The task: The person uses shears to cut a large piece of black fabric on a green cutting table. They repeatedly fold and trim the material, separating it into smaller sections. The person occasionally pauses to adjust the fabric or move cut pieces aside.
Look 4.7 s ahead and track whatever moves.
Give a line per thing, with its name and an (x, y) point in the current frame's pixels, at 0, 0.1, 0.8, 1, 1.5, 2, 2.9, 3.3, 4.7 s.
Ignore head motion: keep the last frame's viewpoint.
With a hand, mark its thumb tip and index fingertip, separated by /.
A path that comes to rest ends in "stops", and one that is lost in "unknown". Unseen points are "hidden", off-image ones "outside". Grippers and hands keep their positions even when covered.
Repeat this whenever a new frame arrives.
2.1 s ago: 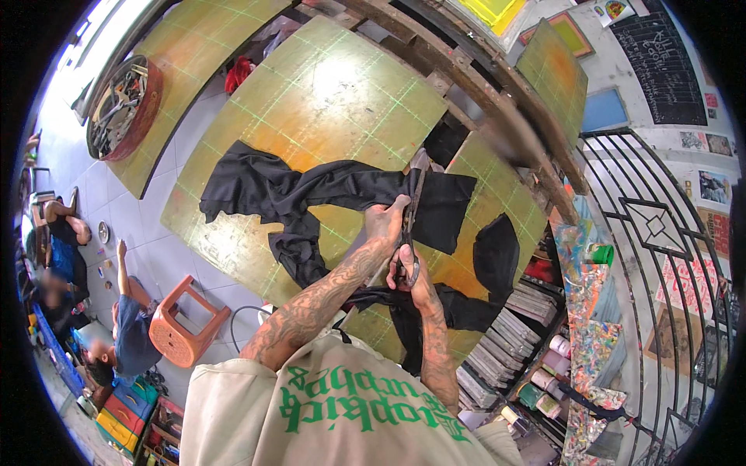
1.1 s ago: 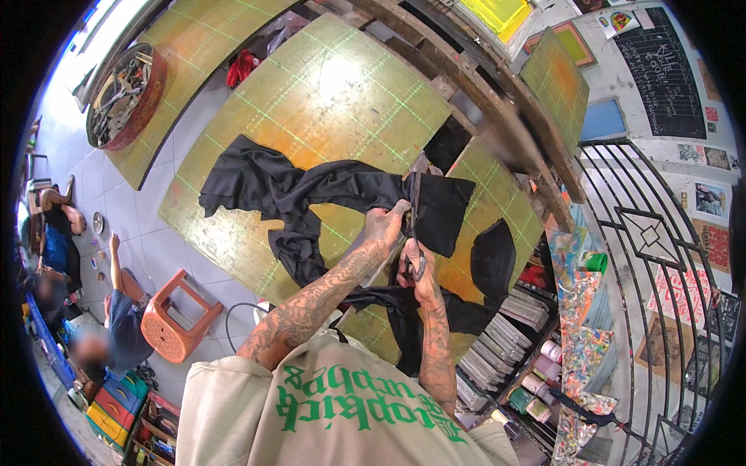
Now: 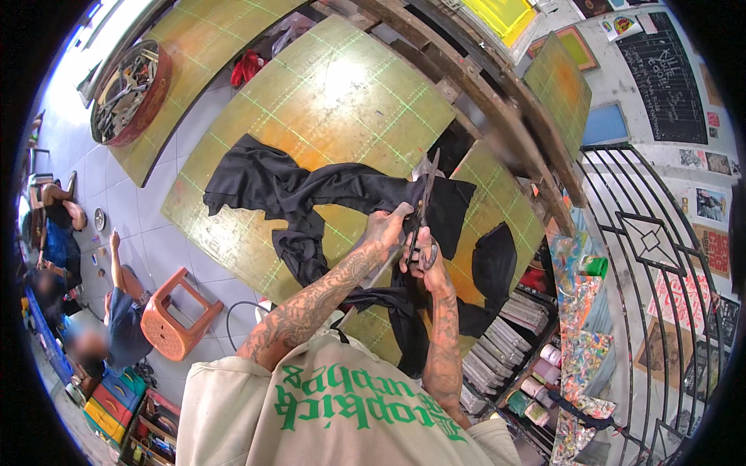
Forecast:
large metal shears: (422, 211) (421, 210) (423, 204) (431, 202) (419, 303) (408, 307) (424, 323) stops
long black fabric piece: (301, 190) (300, 189) (303, 188) (303, 188) (301, 178) (301, 178) (307, 178) (303, 176) (382, 45)
small square black fabric piece: (449, 213) (449, 213) (449, 213) (449, 213) (446, 214) (482, 222) (506, 262) stops
left hand: (408, 207)/(401, 223) (409, 207)/(398, 224) (408, 206)/(399, 223) (406, 202)/(403, 217) (408, 196)/(388, 194) (475, 197)/(465, 197) (320, 180)/(321, 142) (339, 221)/(345, 184) (257, 45)/(273, 26)
right hand: (428, 228)/(410, 245) (428, 226)/(410, 243) (429, 218)/(413, 234) (423, 228)/(416, 239) (409, 337)/(436, 323) (396, 337)/(416, 325) (401, 209)/(410, 206) (390, 189)/(395, 201) (582, 72)/(570, 72)

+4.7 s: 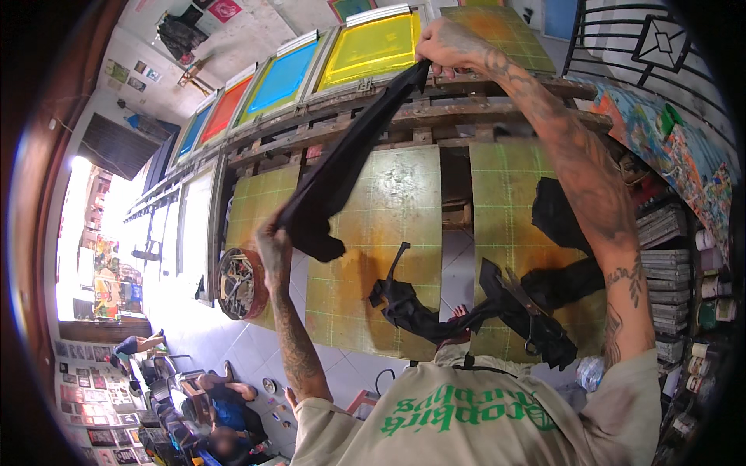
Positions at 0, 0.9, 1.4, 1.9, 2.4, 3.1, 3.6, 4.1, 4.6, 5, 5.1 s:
large metal shears: (528, 306) (528, 306) (528, 306) (528, 302) (528, 305) (534, 315) (536, 321) (495, 319) (459, 297) stops
long black fabric piece: (340, 169) (425, 232) (423, 239) (425, 240) (422, 237) (417, 240) (417, 239) (427, 238) (421, 237) stops
left hand: (289, 221)/(287, 206) (390, 273)/(400, 254) (450, 259)/(468, 269) (449, 242)/(459, 251) (441, 242)/(448, 247) (451, 247)/(452, 254) (447, 245)/(451, 259) (450, 248)/(451, 261) stops
right hand: (419, 49)/(420, 57) (538, 212)/(536, 200) (552, 340)/(557, 325) (545, 345)/(555, 327) (536, 344)/(547, 327) (541, 352)/(557, 333) (523, 371)/(543, 359) (502, 355)/(485, 359) (449, 323)/(454, 311) (449, 317)/(451, 310) (449, 316)/(451, 312)

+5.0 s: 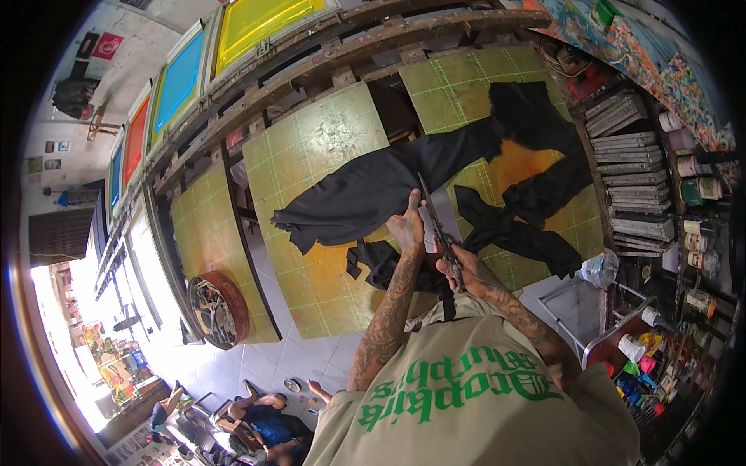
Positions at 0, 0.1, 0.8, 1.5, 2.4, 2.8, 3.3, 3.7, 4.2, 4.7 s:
large metal shears: (441, 234) (440, 233) (440, 228) (439, 222) (436, 218) (436, 214) (434, 210) (434, 207) (433, 204) (431, 193)
right hand: (439, 262)/(437, 252) (439, 261)/(438, 254) (439, 259)/(443, 257) (439, 252)/(437, 247) (433, 246)/(443, 250) (432, 246)/(442, 249) (434, 232)/(437, 240) (430, 233)/(430, 227) (433, 228)/(437, 236) (429, 223)/(432, 226)

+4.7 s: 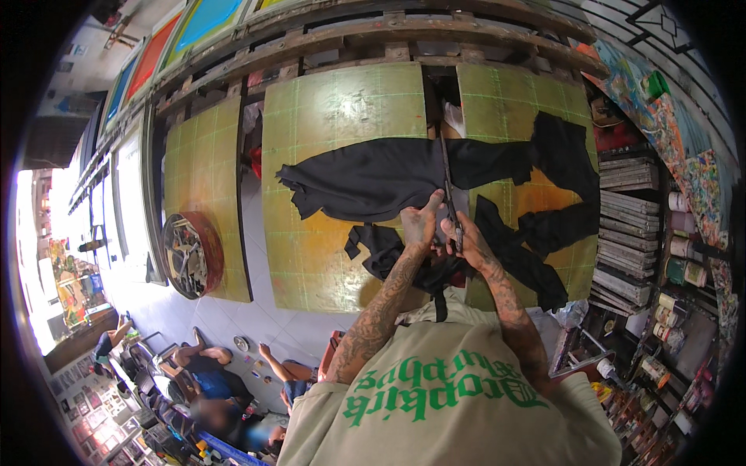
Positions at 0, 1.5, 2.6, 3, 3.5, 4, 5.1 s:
large metal shears: (450, 195) (457, 180) (459, 177) (456, 176) (494, 203) (506, 251) (506, 251)
long black fabric piece: (390, 176) (381, 176) (379, 175) (375, 175) (367, 181) stops
short black fabric strip: hidden (494, 159) (494, 159) (494, 159) (494, 159) (494, 159) (562, 147)
right hand: (443, 223)/(442, 226) (456, 199)/(452, 210) (455, 189)/(454, 202) (457, 181)/(456, 200) (490, 251)/(509, 238) (523, 212)/(528, 195) (599, 153)/(609, 148)

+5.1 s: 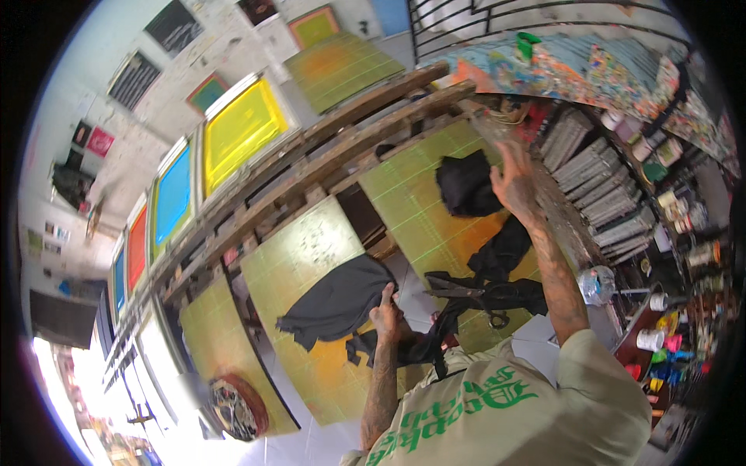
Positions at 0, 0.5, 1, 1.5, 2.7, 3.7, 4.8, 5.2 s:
large metal shears: (476, 297) (476, 297) (476, 297) (476, 297) (471, 290) (476, 290) (500, 295) (485, 313)
long black fabric piece: (340, 301) (336, 303) (353, 301) (366, 275) (383, 255) (383, 250) (379, 256) (379, 256)
left hand: (391, 284)/(399, 297) (386, 292)/(393, 302) (340, 313)/(350, 311) (312, 296)/(323, 298) (400, 293)/(415, 291) (395, 272)/(397, 271) (393, 278)/(399, 287) (394, 277)/(400, 285)
right hand: (490, 166)/(495, 154) (381, 275)/(389, 286) (403, 282)/(407, 272) (411, 241)/(406, 229) (503, 294)/(500, 282) (503, 307)/(504, 286) (525, 314)/(525, 300) (537, 322)/(514, 337)

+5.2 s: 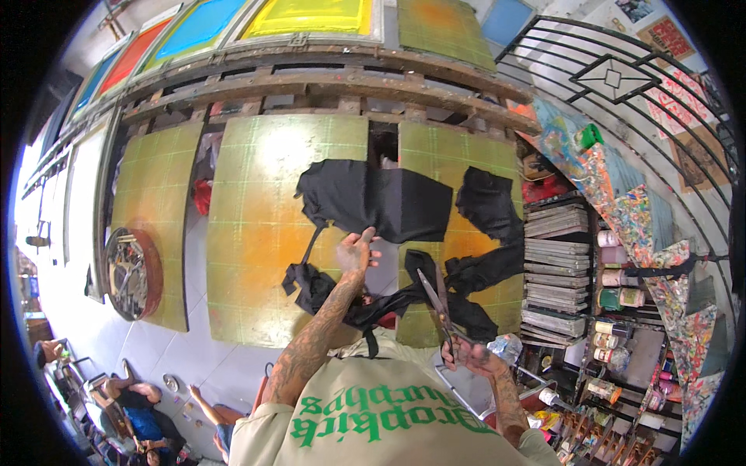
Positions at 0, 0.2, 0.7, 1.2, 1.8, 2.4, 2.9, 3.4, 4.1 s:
large metal shears: (444, 315) (415, 316) (380, 279) (380, 270) (380, 265) (379, 264) stops
right hand: (483, 349)/(450, 350) (427, 340)/(416, 348) (371, 306)/(367, 303) (367, 292)/(367, 296) (365, 287)/(367, 291) (366, 288)/(365, 292) (371, 285)/(369, 289) stops

